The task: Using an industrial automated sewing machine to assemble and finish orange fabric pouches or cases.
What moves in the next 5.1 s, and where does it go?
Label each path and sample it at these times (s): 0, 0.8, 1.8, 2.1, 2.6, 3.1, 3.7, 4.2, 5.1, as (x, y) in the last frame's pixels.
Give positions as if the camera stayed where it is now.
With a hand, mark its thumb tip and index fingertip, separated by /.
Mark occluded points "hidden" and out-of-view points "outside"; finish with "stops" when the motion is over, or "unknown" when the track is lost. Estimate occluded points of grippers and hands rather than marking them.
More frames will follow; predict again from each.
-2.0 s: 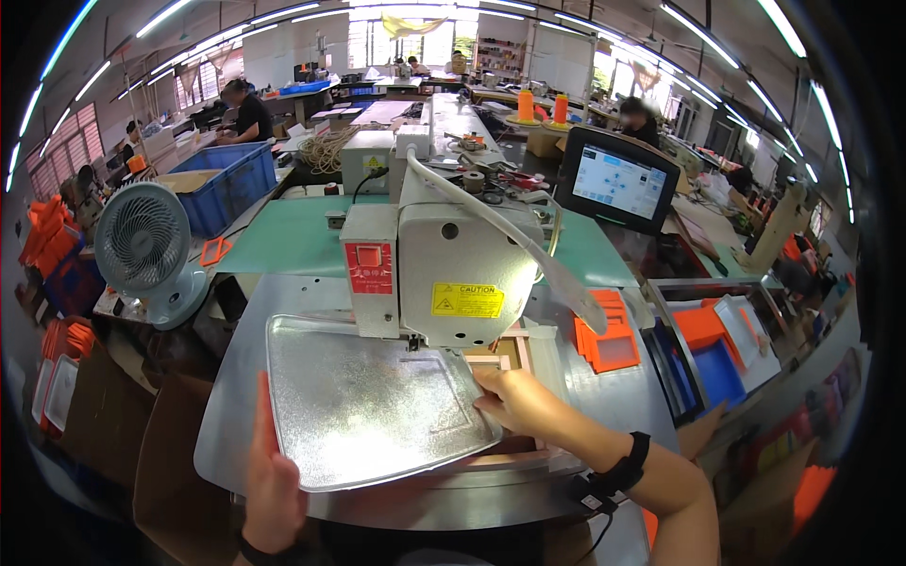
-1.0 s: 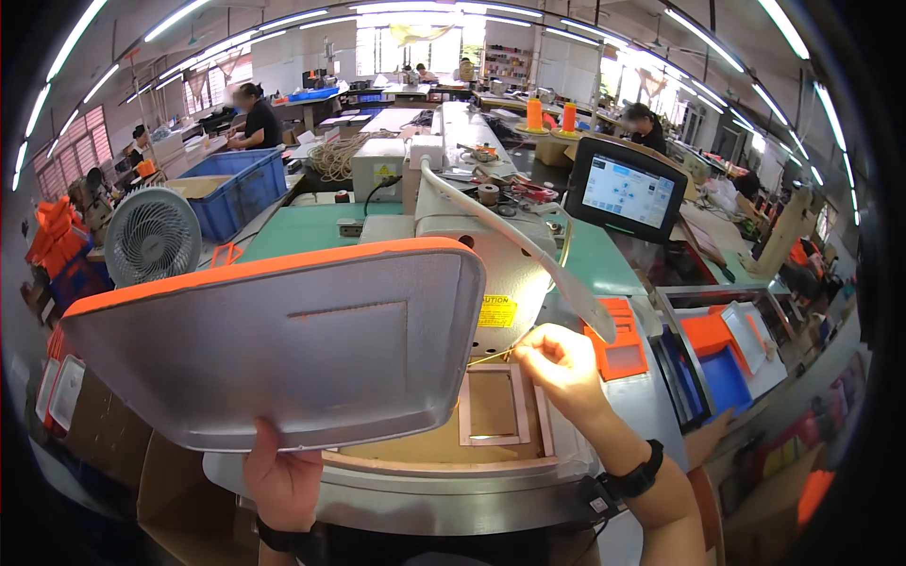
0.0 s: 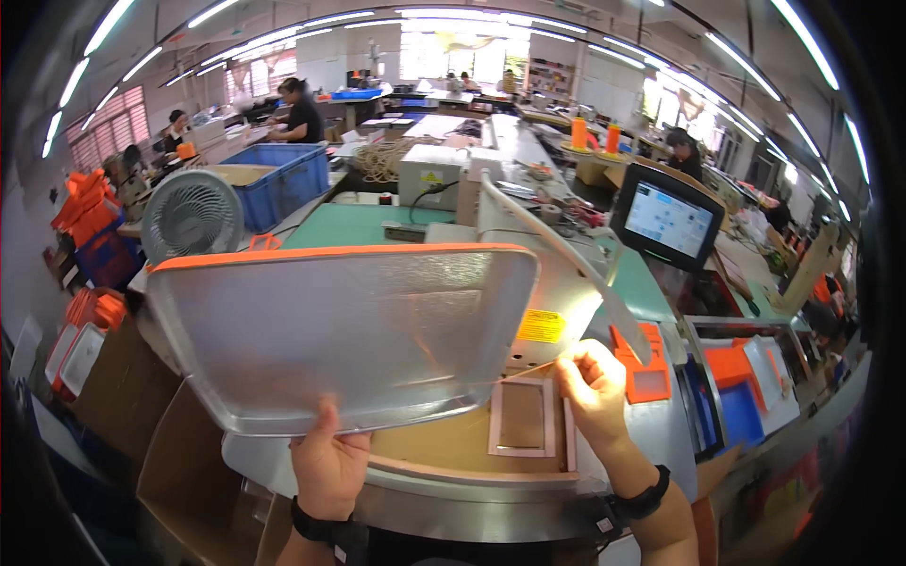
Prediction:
orange case shell with silver lining and window: (340, 337) (366, 341) (160, 456) (168, 459) (198, 449) (252, 431) hidden hidden hidden
small orange window frame: (648, 382) (648, 382) (648, 382) (648, 382) (648, 382) (648, 382) (648, 382) (644, 383) (526, 443)
left hand: (323, 407)/(311, 378) (346, 404)/(340, 379) (195, 452)/(225, 421) (201, 456)/(231, 424) (181, 475)/(156, 478) (219, 438)/(224, 445) (454, 475)/(482, 422) (420, 415)/(432, 367) (500, 422)/(507, 415)
right hand: (559, 361)/(559, 366) (550, 367)/(555, 374) (499, 493)/(493, 488) (495, 491)/(487, 487) (495, 499)/(486, 494) (480, 510)/(470, 506) (555, 508)/(558, 499) (651, 400)/(654, 369) (565, 446)/(553, 437)

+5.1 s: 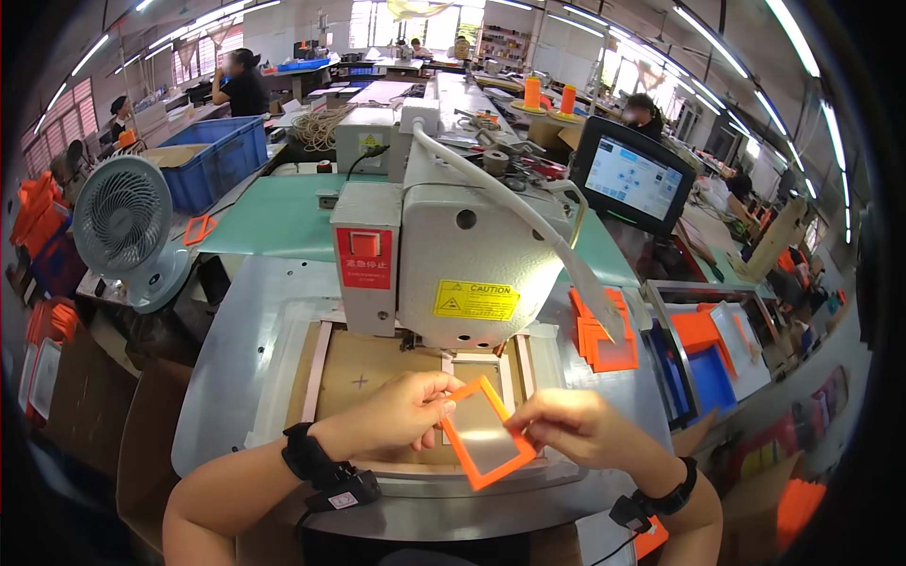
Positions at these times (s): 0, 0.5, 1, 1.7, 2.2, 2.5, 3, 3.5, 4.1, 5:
small orange window frame: (486, 432) (488, 394) (477, 396) (477, 399) (480, 402) (478, 398) (477, 402) (478, 404) (477, 400) (474, 395)
left hand: (455, 408)/(463, 397) (417, 412)/(443, 382) (427, 420)/(455, 387) (433, 419)/(454, 389) (431, 416)/(454, 388) (421, 427)/(465, 408) (436, 449)/(477, 436) (434, 453)/(465, 433) (431, 445)/(466, 420) (405, 443)/(447, 431)
right hand: (530, 433)/(515, 424) (529, 418)/(516, 394) (513, 426)/(502, 407) (504, 429)/(494, 409) (506, 407)/(509, 393) (508, 428)/(504, 378) (506, 441)/(504, 388) (501, 437)/(498, 382) (499, 426)/(497, 403) (665, 519)/(665, 516)

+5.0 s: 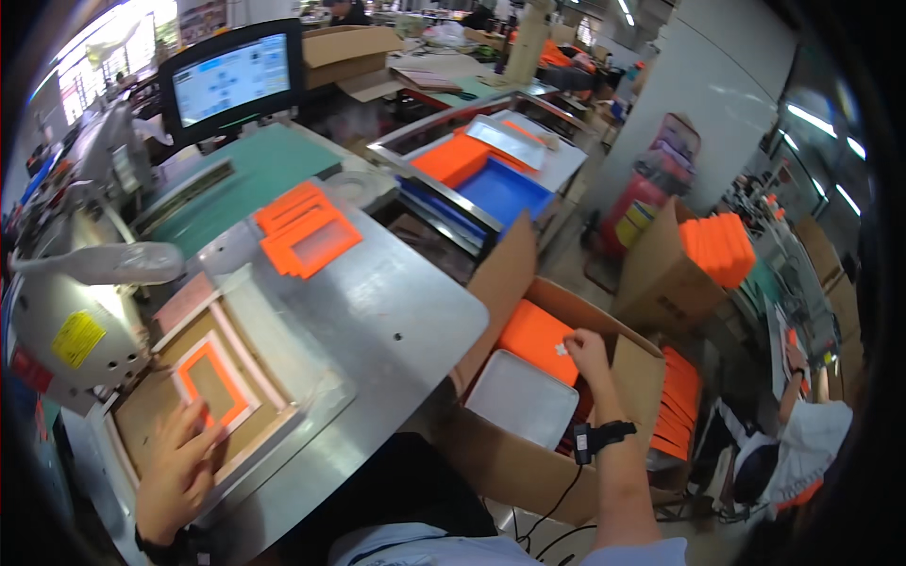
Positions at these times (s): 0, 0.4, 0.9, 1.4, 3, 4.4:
orange case shell with silver lining: (521, 399) (518, 405) (614, 323) (504, 322) (174, 428) (185, 416)
left hand: (204, 464)/(221, 431) (182, 456)/(194, 420) (182, 461)/(192, 432) (337, 559)/(344, 513) (175, 519)/(156, 491) (203, 492)/(181, 447)
right hand: (565, 342)/(564, 338) (550, 397)/(557, 389) (622, 347)/(614, 345) (535, 349)/(516, 335) (299, 390)/(279, 381) (295, 407)/(285, 399)

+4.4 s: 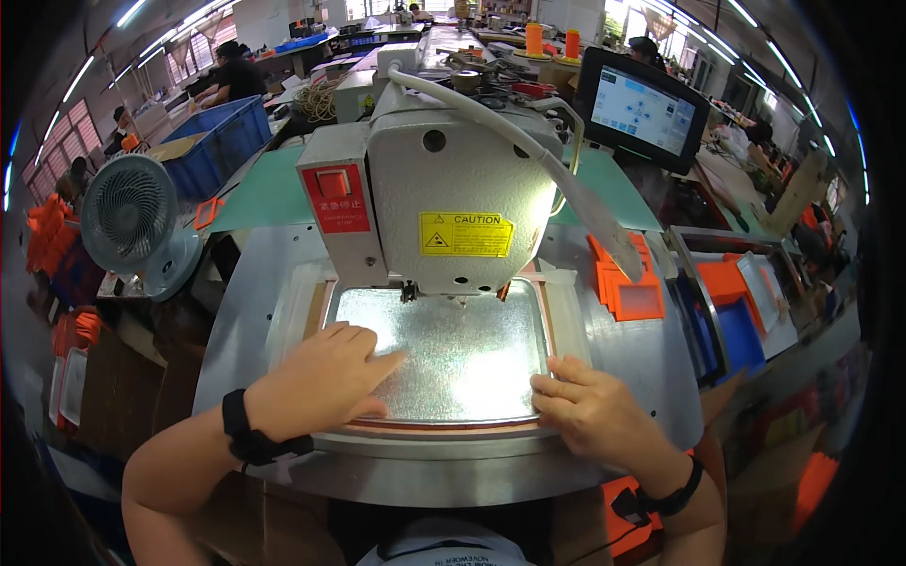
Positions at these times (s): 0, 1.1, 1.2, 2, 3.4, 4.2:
orange case shell with silver lining: (436, 354) (458, 350) (457, 348) (449, 348) (436, 360) (431, 359)
left hand: (378, 417)/(389, 368) (403, 423)/(438, 363) (404, 423)/(438, 362) (422, 416)/(459, 366) (439, 416)/(480, 371) (436, 416)/(477, 371)
right hand: (550, 413)/(550, 403) (551, 331)/(520, 317) (548, 331)/(517, 319) (541, 397)/(543, 317) (563, 398)/(548, 315) (557, 401)/(541, 317)

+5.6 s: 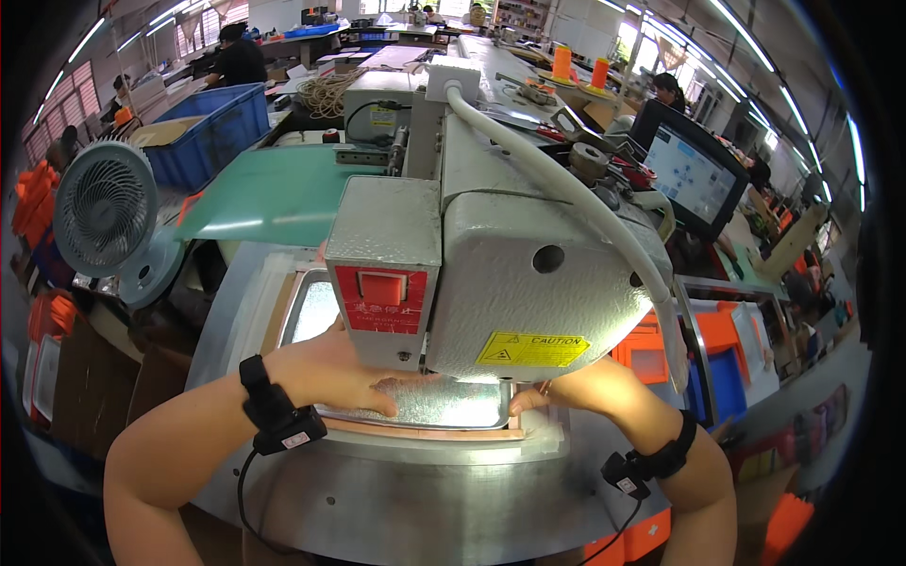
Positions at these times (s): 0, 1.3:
orange case shell with silver lining: (403, 382) (448, 382)
left hand: (393, 423)/(431, 376) (437, 392)/(442, 334)
right hand: (510, 416)/(500, 353) (545, 392)/(534, 318)

